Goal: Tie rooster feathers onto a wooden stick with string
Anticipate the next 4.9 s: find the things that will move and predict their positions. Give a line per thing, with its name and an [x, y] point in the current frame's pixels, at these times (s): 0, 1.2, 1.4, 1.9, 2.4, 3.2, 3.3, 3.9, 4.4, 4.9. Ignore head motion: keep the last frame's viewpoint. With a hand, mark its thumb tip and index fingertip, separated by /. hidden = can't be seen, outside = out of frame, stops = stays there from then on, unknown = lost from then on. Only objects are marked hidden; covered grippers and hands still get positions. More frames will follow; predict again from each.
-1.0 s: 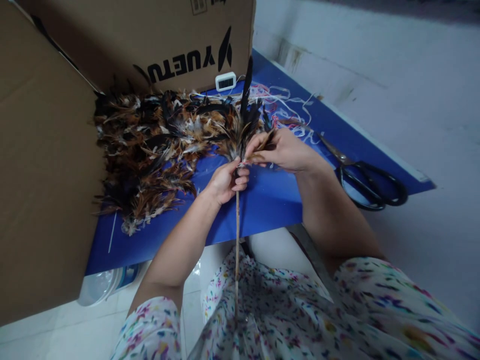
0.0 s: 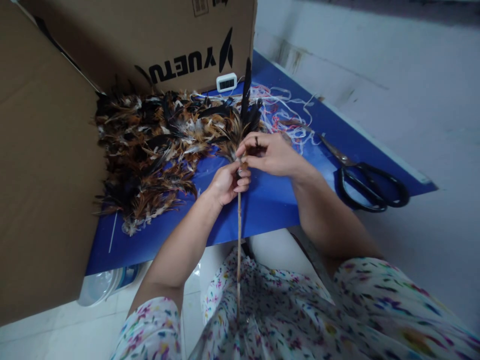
wooden stick with rooster feather bunch: [239, 160] [241, 157] [240, 156] [231, 152] [225, 148] [221, 149] [221, 147] [224, 147] stops
short white and pink string: hidden hidden hidden hidden hidden hidden hidden hidden [311, 128] [332, 94]
left hand: [245, 162]/[242, 166] [255, 157]/[245, 168] [255, 158]/[244, 168] [240, 149]/[237, 159] [231, 148]/[230, 155] [226, 149]/[223, 156] [227, 149]/[223, 156] [232, 147]/[225, 157] stops
right hand: [242, 159]/[239, 160] [237, 153]/[245, 142] [238, 149]/[245, 139] [279, 111]/[285, 112] [309, 140]/[302, 141] [306, 126]/[311, 126] [311, 113]/[319, 113] [303, 120]/[301, 121] [309, 131]/[308, 133] [340, 100]/[337, 90]

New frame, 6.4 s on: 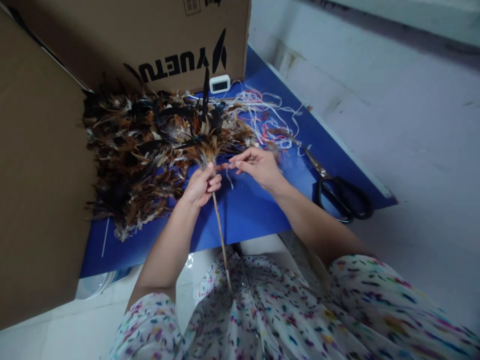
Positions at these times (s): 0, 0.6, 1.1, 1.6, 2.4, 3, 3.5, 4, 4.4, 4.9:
wooden stick with rooster feather bunch: [210, 163] [215, 164] [213, 163] [219, 165] [220, 166] [225, 165] [229, 164] [228, 173] [227, 176] [225, 178]
left hand: [218, 160]/[215, 168] [223, 162]/[219, 171] [223, 160]/[213, 171] [230, 164]/[222, 171] [231, 171]/[223, 171] [224, 181]/[226, 175] [228, 177]/[230, 175] [226, 180]/[230, 180] [220, 182]/[226, 181] [214, 178]/[224, 175]
right hand: [232, 164]/[237, 162] [230, 162]/[233, 161] [231, 166]/[227, 165] [231, 164]/[229, 167] [230, 167]/[229, 170] [229, 170]/[221, 175] [228, 167]/[223, 172] [230, 170]/[227, 174] stops

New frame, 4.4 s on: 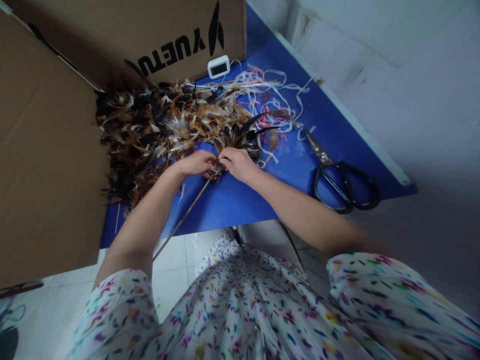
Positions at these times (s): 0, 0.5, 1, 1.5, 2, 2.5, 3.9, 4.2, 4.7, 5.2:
left hand: [213, 170]/[219, 170] [207, 167]/[218, 164] [214, 163]/[210, 165] [217, 172]/[215, 173] [221, 170]/[218, 172] [223, 167]/[217, 169] [226, 168]/[217, 162] [227, 167]/[219, 159] [227, 167]/[219, 166] [225, 167]/[220, 167]

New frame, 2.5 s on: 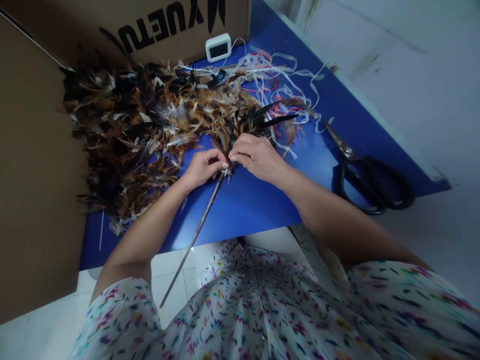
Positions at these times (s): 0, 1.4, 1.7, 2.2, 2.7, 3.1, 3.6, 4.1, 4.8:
left hand: [232, 164]/[224, 166] [237, 165]/[224, 158] [237, 164]/[226, 154] [238, 164]/[227, 163] [236, 164]/[228, 164] [234, 164]/[227, 165] [236, 165]/[228, 166] [235, 163]/[225, 165] [234, 167]/[222, 163]
right hand: [231, 157]/[229, 163] [235, 159]/[232, 160] [237, 158]/[229, 160] [234, 160]/[229, 162] [233, 159]/[229, 157] [240, 162]/[230, 162] [237, 161]/[234, 165] [237, 162]/[234, 165] [232, 168]/[231, 172]

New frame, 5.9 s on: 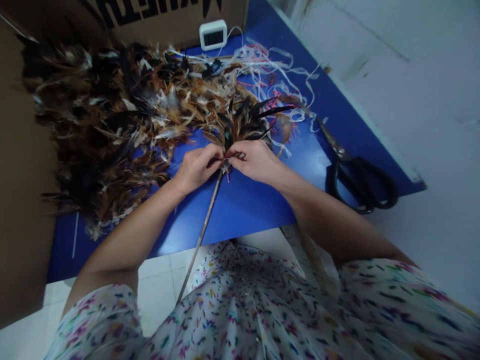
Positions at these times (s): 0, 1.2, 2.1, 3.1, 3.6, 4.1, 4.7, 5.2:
left hand: [220, 161]/[220, 160] [223, 169]/[224, 172] [220, 171]/[227, 170] [219, 166]/[223, 165] [217, 162]/[225, 160] [221, 165]/[225, 164] stops

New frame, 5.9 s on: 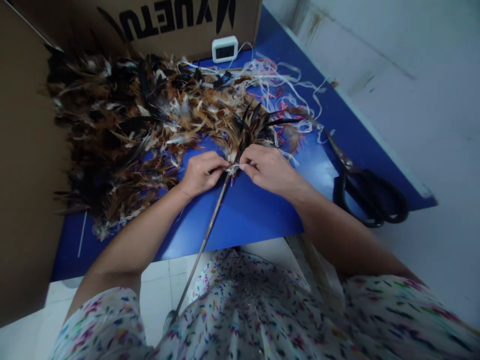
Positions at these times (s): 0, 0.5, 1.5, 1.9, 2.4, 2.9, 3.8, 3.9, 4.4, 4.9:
left hand: [223, 166]/[229, 168] [225, 163]/[228, 163] [228, 163]/[223, 163] [233, 171]/[228, 170] [230, 167]/[226, 168] [230, 160]/[221, 164] [239, 170]/[230, 169] [238, 170]/[232, 170] [234, 169]/[233, 171] [233, 169]/[232, 171]
right hand: [248, 165]/[243, 169] [247, 164]/[245, 168] [241, 163]/[244, 163] [239, 168]/[244, 165] [240, 170]/[242, 169] [244, 167]/[245, 169] [238, 169]/[238, 171] [237, 169]/[237, 171] [235, 169]/[236, 172] [238, 165]/[231, 169]

